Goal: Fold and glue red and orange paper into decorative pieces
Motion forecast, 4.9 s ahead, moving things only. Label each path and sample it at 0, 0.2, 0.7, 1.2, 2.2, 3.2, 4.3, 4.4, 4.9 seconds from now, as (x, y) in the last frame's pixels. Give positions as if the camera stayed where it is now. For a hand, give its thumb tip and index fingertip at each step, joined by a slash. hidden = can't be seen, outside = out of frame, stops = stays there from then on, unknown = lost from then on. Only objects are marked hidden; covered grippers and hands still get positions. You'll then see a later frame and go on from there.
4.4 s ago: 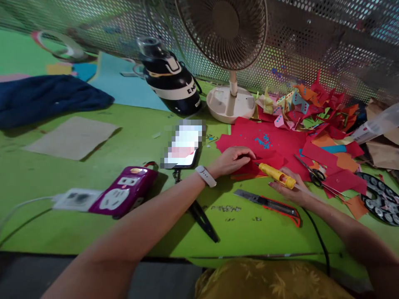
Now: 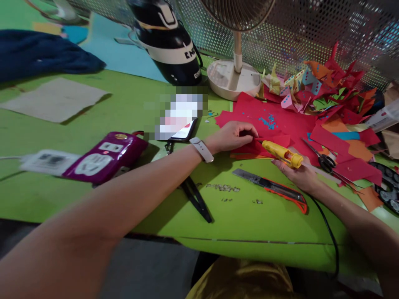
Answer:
yellow hot glue gun: (283, 154) (283, 154) (282, 154) (283, 155) (282, 154) (306, 157) (398, 208) (392, 209) (392, 209)
metal tweezers: (345, 179) (345, 179) (345, 179) (345, 179) (345, 179) (345, 179) (345, 179) (345, 179) (335, 177)
left hand: (251, 138)/(256, 140) (251, 138)/(256, 139) (251, 138)/(256, 139) (251, 139)/(255, 139) (251, 139)/(255, 139) (258, 145)/(262, 139) (259, 148)/(256, 142) (259, 148)/(255, 142) (261, 153)/(258, 143)
right hand: (273, 161)/(280, 164) (274, 160)/(279, 162) (273, 160)/(280, 162) (273, 161)/(283, 164) (273, 160)/(283, 163) (293, 161)/(301, 160) (382, 217)/(386, 204) (381, 211)/(381, 200) (341, 184)/(338, 182)

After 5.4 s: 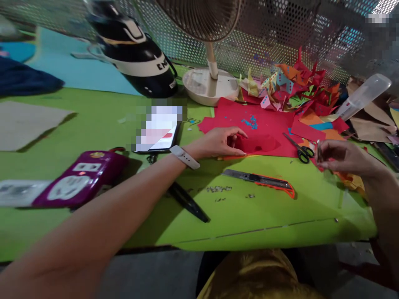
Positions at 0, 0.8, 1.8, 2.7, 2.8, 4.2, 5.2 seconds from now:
metal tweezers: (319, 152) (297, 112) (278, 120) (283, 115) (285, 112) (270, 144) (271, 144)
right hand: (318, 165)/(319, 159) (284, 117)/(286, 122) (269, 120)/(268, 123) (273, 113)/(272, 116) (274, 109)/(272, 111) (261, 147)/(256, 145) (262, 147)/(258, 145)

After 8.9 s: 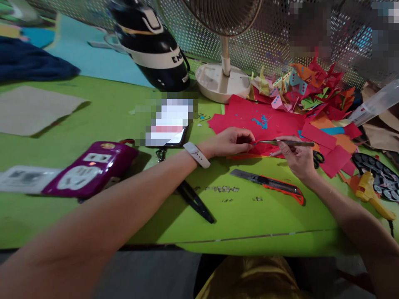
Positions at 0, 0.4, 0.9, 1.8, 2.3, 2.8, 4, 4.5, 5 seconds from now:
metal tweezers: (286, 143) (285, 143) (286, 143) (294, 139) (308, 128) (307, 140) hidden (293, 167) (293, 167)
folded red paper piece: (264, 148) (264, 148) (264, 148) (267, 149) (265, 149) hidden (264, 157) (272, 157) (275, 150)
left hand: (252, 148)/(252, 147) (253, 148)/(253, 148) (254, 147)/(253, 148) (258, 147)/(252, 149) (257, 133)/(252, 144) unknown
right hand: (278, 143)/(275, 142) (277, 143)/(273, 143) (277, 143)/(274, 143) (286, 137)/(282, 137) (297, 126)/(293, 124) (295, 139)/(291, 133) (266, 159)/(270, 162) (285, 153)/(282, 156) (286, 149)/(282, 152)

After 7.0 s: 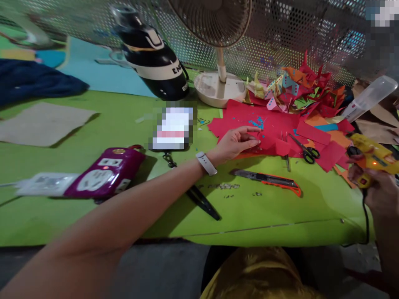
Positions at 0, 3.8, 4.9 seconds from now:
yellow hot glue gun: (368, 159) (286, 155) hidden
folded red paper piece: (272, 144) (269, 141) (264, 134)
left hand: (260, 143)/(262, 131) (262, 142)/(263, 130) (254, 134)/(251, 123)
right hand: (358, 165)/(353, 164) (278, 162)/(286, 169) unknown

